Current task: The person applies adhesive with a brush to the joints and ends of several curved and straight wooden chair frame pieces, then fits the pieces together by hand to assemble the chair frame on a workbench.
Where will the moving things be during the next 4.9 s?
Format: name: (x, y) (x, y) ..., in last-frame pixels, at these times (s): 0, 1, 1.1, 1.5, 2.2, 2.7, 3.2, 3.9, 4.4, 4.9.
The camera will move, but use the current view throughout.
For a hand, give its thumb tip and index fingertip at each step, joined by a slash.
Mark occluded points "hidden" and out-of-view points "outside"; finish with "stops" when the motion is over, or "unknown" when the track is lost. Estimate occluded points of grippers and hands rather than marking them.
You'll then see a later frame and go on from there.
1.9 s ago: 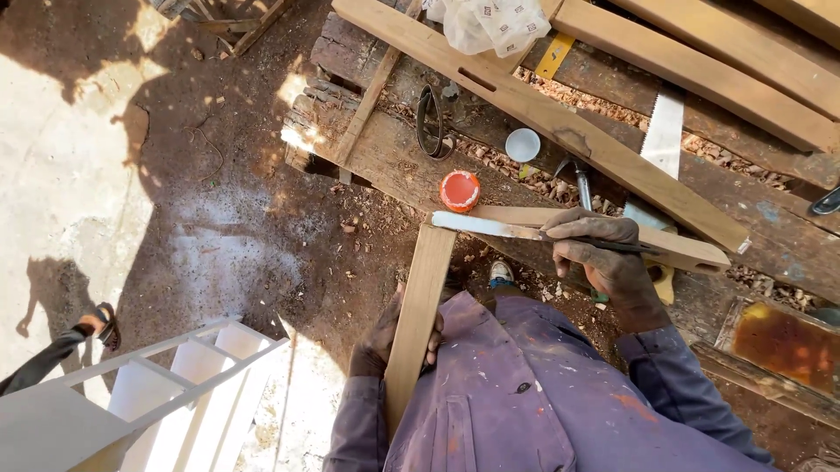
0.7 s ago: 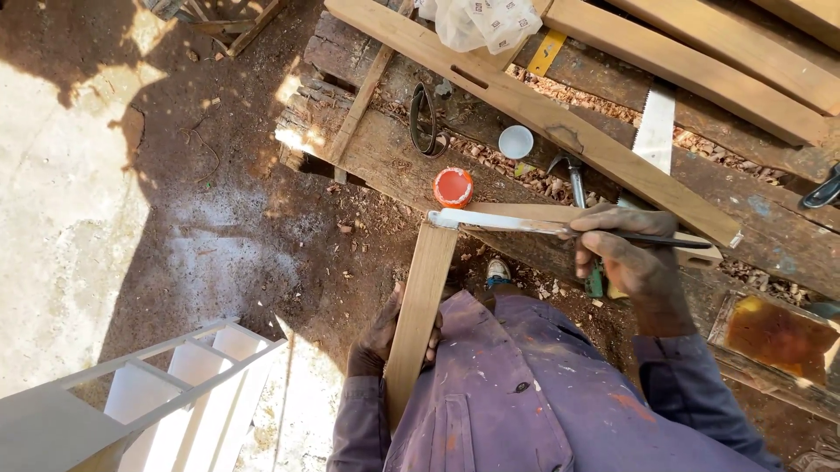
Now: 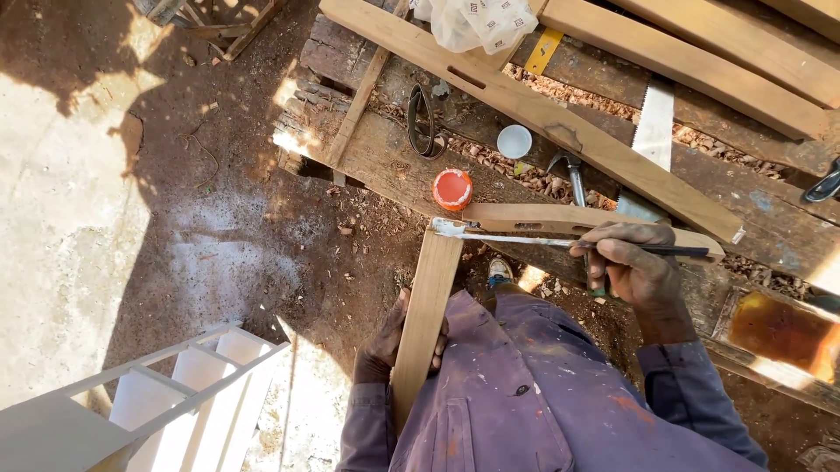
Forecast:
curved wooden slat with tenons: (424, 325) (423, 325) (420, 326) (412, 326) (372, 313) (161, 318) (251, 308) (292, 289) (446, 258) (706, 206)
long glue spreader with dark handle: (577, 244) (557, 254) (564, 247) (560, 246) (591, 232) (588, 217) (588, 221) (490, 188) hidden hidden
left hand: (404, 289)/(449, 335) (399, 293)/(445, 333) (397, 293)/(443, 332) (387, 291)/(437, 330) (351, 284)/(385, 302) (149, 332)/(153, 310) (231, 342)/(225, 357) (234, 311)/(247, 305) unknown
right hand: (605, 247)/(587, 236) (586, 264)/(570, 251) (595, 258)/(579, 245) (582, 259)/(571, 245) (609, 243)/(594, 228) (615, 223)/(591, 214) (617, 224)/(591, 212) (492, 185)/(489, 190) (617, 251)/(642, 227) (701, 224)/(789, 185)

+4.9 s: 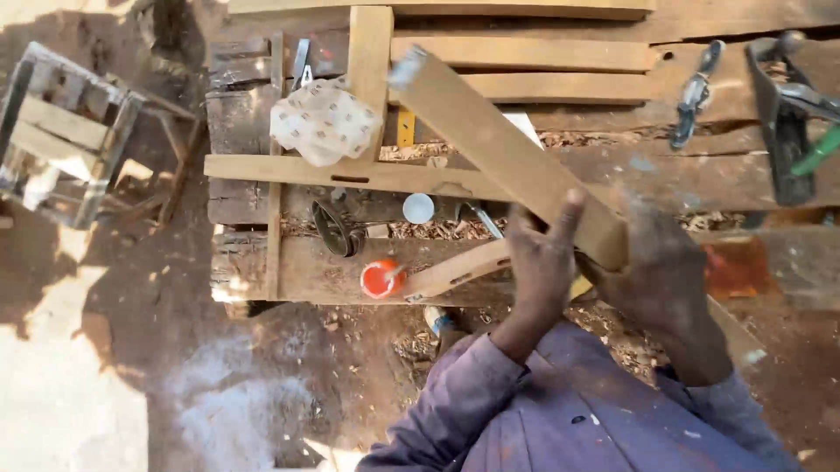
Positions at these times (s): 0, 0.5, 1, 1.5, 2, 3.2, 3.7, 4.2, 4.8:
curved wooden slat with tenons: (577, 216) (618, 162) (557, 146) (538, 152) (533, 154) (502, 142) stops
curved wooden slat with tenons: (525, 88) (525, 88) (525, 88) (525, 88) (525, 88) (525, 88) (513, 119) (514, 113) (620, 107)
left hand: (569, 192)/(542, 180) (503, 162)/(505, 176) (378, 130)/(386, 142) (344, 123)/(345, 130) (341, 109)/(340, 128) (342, 126)/(339, 130) (371, 91)/(320, 81) (373, 97)/(320, 85) (370, 88)/(332, 87)
right hand: (572, 245)/(617, 188) (606, 188)/(624, 156) (534, 162)/(553, 139) (519, 169)/(531, 142) (516, 176)/(526, 148) (519, 138)/(538, 116) (560, 135)/(576, 108) (581, 126)/(595, 98) (682, 165)/(727, 140)

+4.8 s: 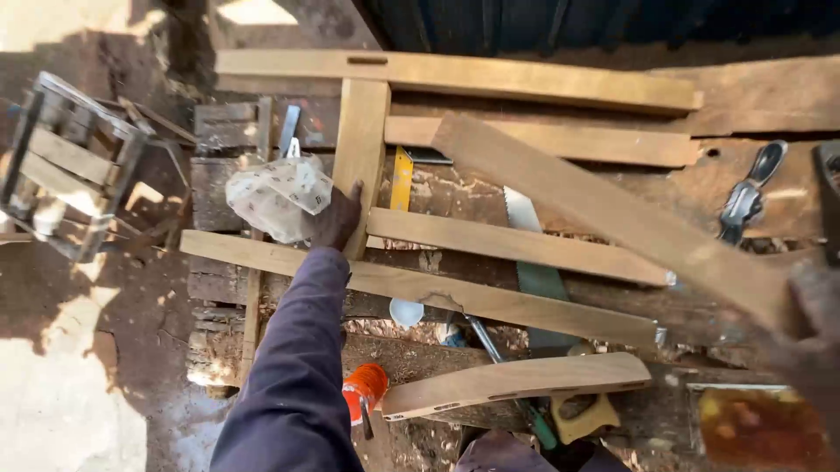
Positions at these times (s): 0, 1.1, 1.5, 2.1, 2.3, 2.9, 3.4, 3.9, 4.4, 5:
curved wooden slat with tenons: (650, 229) outside outside outside outside outside outside outside outside outside
long glue spreader with dark handle: (365, 416) (365, 416) (358, 408) (369, 395) (377, 382) (435, 386) (427, 413) (420, 463) outside (433, 459)
left hand: (362, 181)/(322, 175) outside outside outside outside outside outside outside outside outside
right hand: (724, 317)/(785, 297) outside (338, 441)/(342, 434) (340, 417)/(359, 428) (356, 398)/(358, 408) (446, 401)/(434, 402) (441, 433)/(424, 424) outside outside outside

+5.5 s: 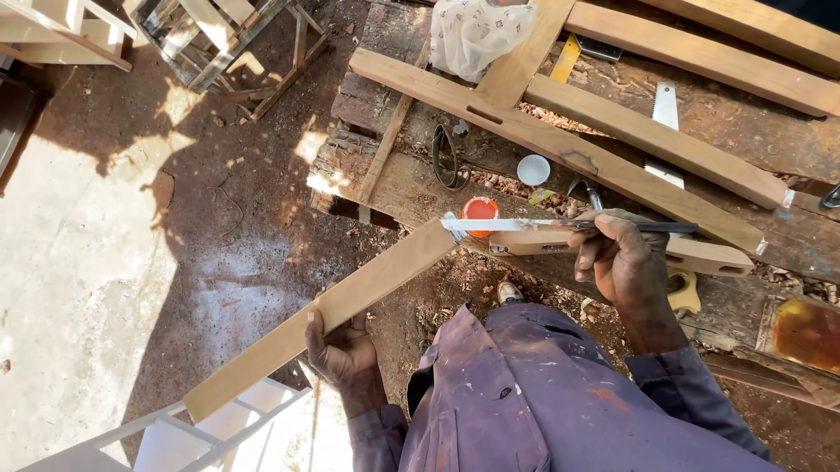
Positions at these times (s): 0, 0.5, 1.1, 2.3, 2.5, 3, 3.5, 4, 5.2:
curved wooden slat with tenons: (323, 312) (236, 338) (264, 360) (249, 359) (249, 361) (257, 358) (260, 362) (264, 360) (268, 353)
long glue spreader with dark handle: (570, 226) (587, 203) (534, 245) (502, 301) (539, 279) (526, 248) (548, 253) (530, 268) (559, 286)
left hand: (310, 315)/(314, 300) (265, 341)/(252, 295) (234, 372)/(254, 344) (210, 372)/(241, 342) (219, 372)/(240, 340) (220, 378)/(244, 344) (222, 379)/(245, 345) (225, 381)/(250, 349) (234, 367)/(253, 337)
right hand: (602, 223)/(581, 220) (637, 205)/(610, 207) (567, 251)/(547, 239) (527, 324)/(508, 313) (559, 301)/(545, 288) (571, 254)/(550, 250) (588, 252)/(571, 258) (560, 287)/(543, 269) (581, 296)/(564, 280)

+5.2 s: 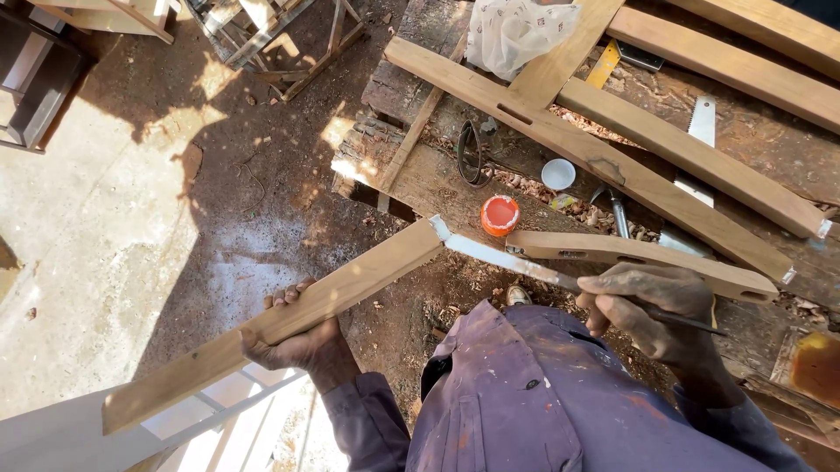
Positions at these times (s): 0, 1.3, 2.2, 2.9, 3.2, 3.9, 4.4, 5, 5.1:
curved wooden slat with tenons: (280, 323) (294, 296) (369, 308) (400, 312) (403, 312) (401, 317) (401, 314) (411, 299) (412, 302)
long glue spreader with dark handle: (575, 285) (558, 221) (588, 204) (607, 216) (590, 211) (597, 230) (614, 243) (609, 225) (605, 228)
left hand: (246, 332)/(266, 305) (317, 320)/(290, 331) (394, 327)/(366, 328) (432, 320)/(400, 302) (431, 322)/(399, 294) (428, 329)/(397, 292) (431, 321)/(397, 286) (440, 315)/(403, 284) (443, 314)/(404, 285)
right hand: (596, 297)/(580, 280) (555, 217)/(551, 227) (614, 178)/(593, 204) (667, 205)/(632, 218) (639, 192)/(612, 208) (609, 237)/(596, 229) (631, 249)/(616, 240) (653, 221)/(626, 225) (650, 227)/(621, 228)

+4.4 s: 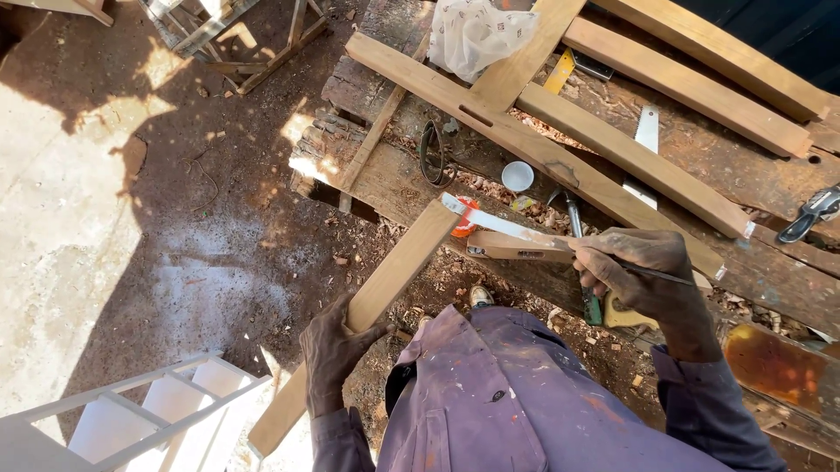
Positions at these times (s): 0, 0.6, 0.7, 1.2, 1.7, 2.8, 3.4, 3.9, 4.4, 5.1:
curved wooden slat with tenons: (360, 319) (370, 303) (371, 306) (373, 300) (372, 304) (385, 331) (391, 335) (396, 331) (402, 326) (395, 327)
long glue spreader with dark handle: (567, 245) (562, 228) (559, 231) (545, 225) (536, 227) (527, 233) (511, 242) (531, 233) (530, 221) (552, 253)
left hand: (391, 326)/(356, 290) (400, 318)/(362, 288) (403, 318)/(364, 289) (401, 315)/(362, 291) (402, 315)/(362, 291) (382, 340)/(376, 340) (384, 343)/(401, 346) (387, 338)/(410, 359) (396, 344)/(409, 350) (380, 345)/(383, 342)
right hand: (583, 251)/(569, 242) (603, 224)/(578, 228) (600, 230)/(574, 230) (586, 231)/(564, 227) (574, 235)/(553, 225) (564, 237)/(546, 225) (546, 246)/(532, 235) (563, 240)/(549, 231) (563, 227)/(547, 217) (593, 250)/(572, 249)

